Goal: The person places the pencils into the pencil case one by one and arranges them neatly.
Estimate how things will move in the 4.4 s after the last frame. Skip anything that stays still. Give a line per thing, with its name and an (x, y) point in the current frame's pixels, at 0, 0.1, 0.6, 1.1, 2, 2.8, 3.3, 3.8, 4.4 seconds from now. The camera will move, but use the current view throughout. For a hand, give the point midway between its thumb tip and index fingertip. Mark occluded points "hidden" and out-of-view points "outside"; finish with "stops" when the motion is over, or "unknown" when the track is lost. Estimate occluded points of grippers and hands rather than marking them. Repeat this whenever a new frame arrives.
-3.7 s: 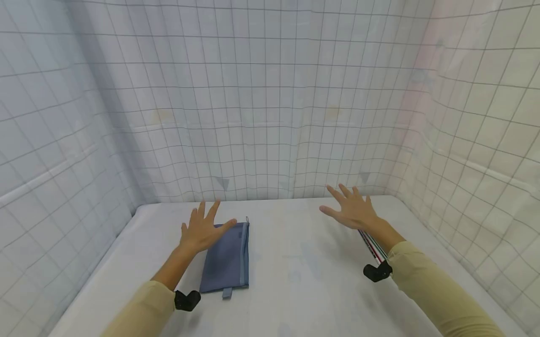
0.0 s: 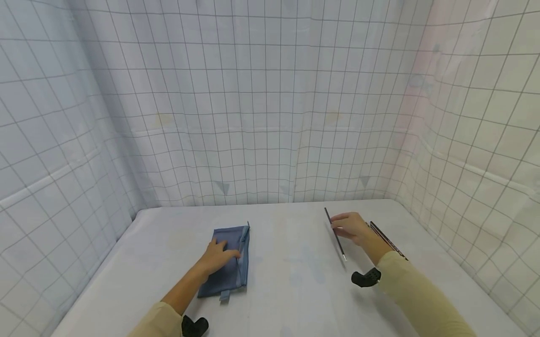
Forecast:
black pencil: (335, 234) (332, 234) (311, 236) (289, 242) (258, 250) (248, 253) (242, 254) (240, 255) (232, 260)
right hand: (322, 223) (318, 223) (298, 224) (277, 230) (249, 238) (240, 241) (235, 241) stops

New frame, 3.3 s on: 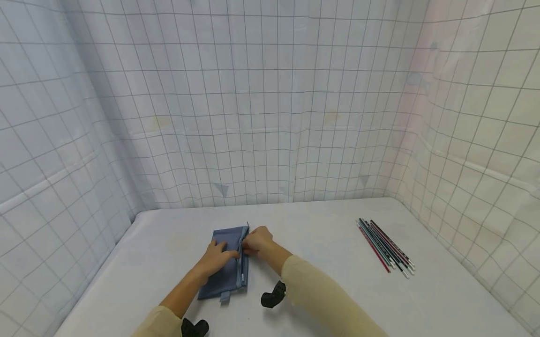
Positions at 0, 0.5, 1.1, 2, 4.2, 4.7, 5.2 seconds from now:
black pencil: (242, 256) (240, 257) (232, 263) (227, 262) stops
right hand: (235, 243) (233, 243) (232, 242) (239, 235) (303, 222) (322, 223) (339, 224)

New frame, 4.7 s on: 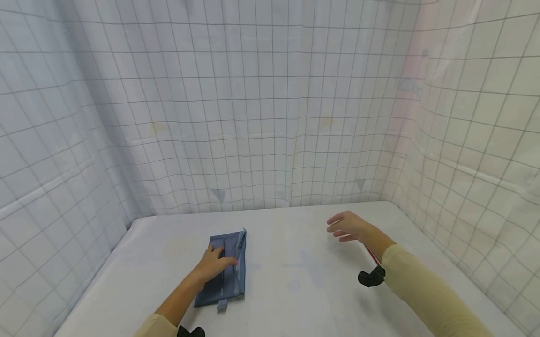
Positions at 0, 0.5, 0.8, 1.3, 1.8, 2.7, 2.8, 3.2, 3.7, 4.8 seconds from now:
red pencil: (372, 253) (372, 253) (372, 253) (372, 253) (371, 254) (369, 247) (369, 245) (360, 243) (353, 241) (327, 241)
right hand: (319, 227) (336, 228) (346, 230) (354, 237) (353, 240) (349, 233) (348, 231) (342, 228) (334, 226) (311, 227)

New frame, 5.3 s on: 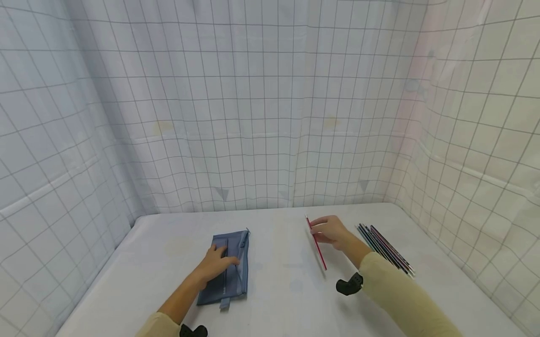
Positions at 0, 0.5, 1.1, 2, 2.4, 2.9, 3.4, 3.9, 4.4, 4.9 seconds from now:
red pencil: (316, 243) (297, 246) (275, 252) (246, 260) (236, 264) (227, 266) stops
right hand: (302, 227) (283, 230) (263, 237) (236, 245) (233, 246) (236, 241) (244, 236) (256, 232) (271, 227) (289, 227)

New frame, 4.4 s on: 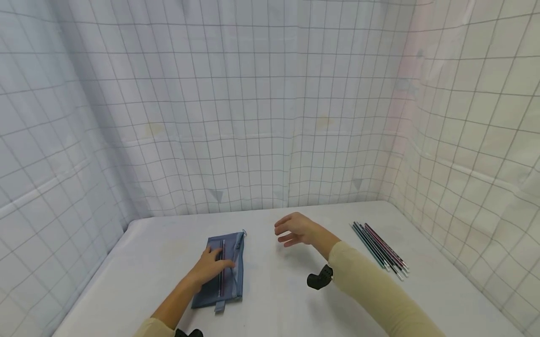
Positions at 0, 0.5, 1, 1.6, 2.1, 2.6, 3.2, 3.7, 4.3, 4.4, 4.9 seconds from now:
teal green pencils: (368, 247) (368, 247) (368, 247) (368, 247) (368, 247) (368, 247) (367, 247) (366, 246) (365, 244) (364, 244) (359, 240)
right hand: (266, 229) (285, 228) (304, 228) (327, 226) (347, 228) (353, 234) (352, 239) (351, 239) (350, 236) (349, 235) (343, 232)

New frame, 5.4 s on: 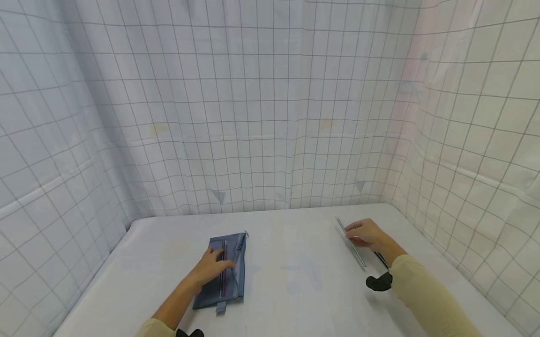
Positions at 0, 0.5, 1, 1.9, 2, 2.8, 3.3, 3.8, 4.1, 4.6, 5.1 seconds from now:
teal green pencils: (351, 243) (339, 244) (329, 243) (304, 250) (301, 250) (265, 256) (252, 261) (242, 264) (240, 265) (229, 267) (227, 268)
right hand: (337, 234) (325, 234) (316, 233) (292, 239) (289, 240) (255, 245) (242, 250) (235, 255) (232, 256) (226, 253) (236, 246)

